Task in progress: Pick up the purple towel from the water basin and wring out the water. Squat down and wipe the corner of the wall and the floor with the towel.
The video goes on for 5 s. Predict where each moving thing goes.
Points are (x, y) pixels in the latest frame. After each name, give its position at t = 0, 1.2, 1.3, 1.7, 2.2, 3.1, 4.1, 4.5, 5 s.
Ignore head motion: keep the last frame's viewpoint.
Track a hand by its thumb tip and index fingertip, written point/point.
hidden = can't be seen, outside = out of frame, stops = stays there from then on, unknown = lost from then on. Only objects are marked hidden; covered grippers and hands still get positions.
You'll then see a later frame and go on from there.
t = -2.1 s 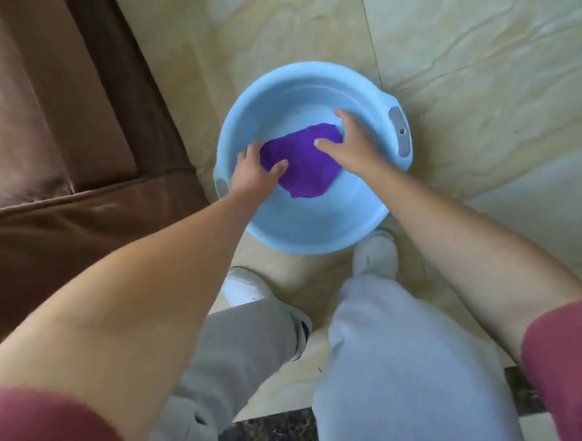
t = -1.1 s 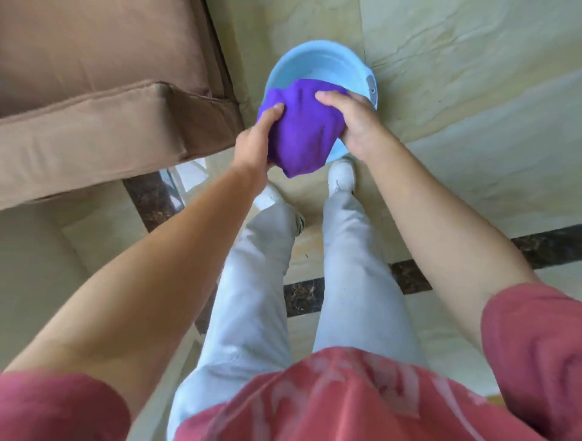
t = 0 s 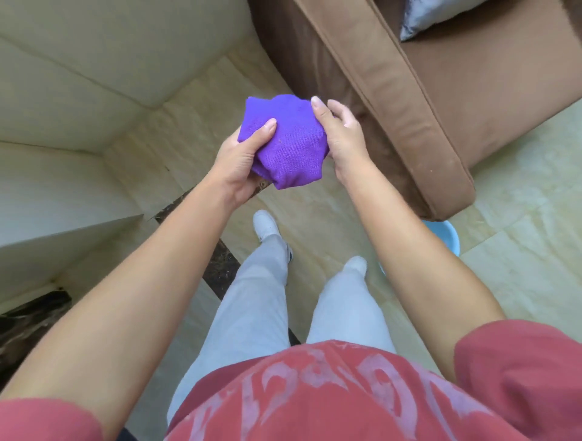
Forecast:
purple towel: (286, 141) (224, 70) (226, 74) (227, 72) (242, 50) (225, 66) (142, 134) (118, 154) (138, 196)
left hand: (277, 129)/(277, 123) (211, 67)/(209, 63) (215, 72)/(213, 68) (208, 85)/(202, 80) (207, 132)/(197, 123) (181, 149)/(163, 142) (176, 196)/(157, 196) (181, 196)/(157, 196) (187, 215)/(168, 220)
right hand: (310, 102)/(322, 106) (231, 64)/(230, 55) (233, 69)/(232, 61) (236, 61)/(242, 48) (239, 67)/(239, 56) (220, 78)/(218, 64) (148, 138)/(137, 130) (128, 162)/(112, 155) (149, 194)/(136, 198)

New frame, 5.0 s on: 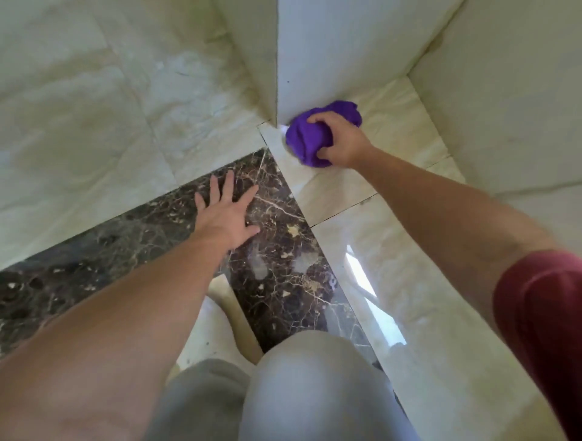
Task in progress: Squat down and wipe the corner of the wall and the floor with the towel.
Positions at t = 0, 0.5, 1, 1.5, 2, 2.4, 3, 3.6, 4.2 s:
purple towel: (319, 133) (315, 134) (264, 147) (231, 105) (207, 49) (187, 11) outside outside outside
left hand: (260, 226)/(254, 182) (235, 233)/(223, 185) (179, 191)/(168, 139) (136, 142)/(130, 98) (152, 112)/(127, 71) (113, 58)/(86, 11) (97, 56)/(76, 3) (50, 34)/outside (56, 39)/outside
right hand: (320, 156)/(313, 125) (299, 153)/(308, 120) (263, 177)/(248, 148) (231, 128)/(223, 96) (198, 68)/(191, 34) (181, 34)/(173, 1) outside outside outside

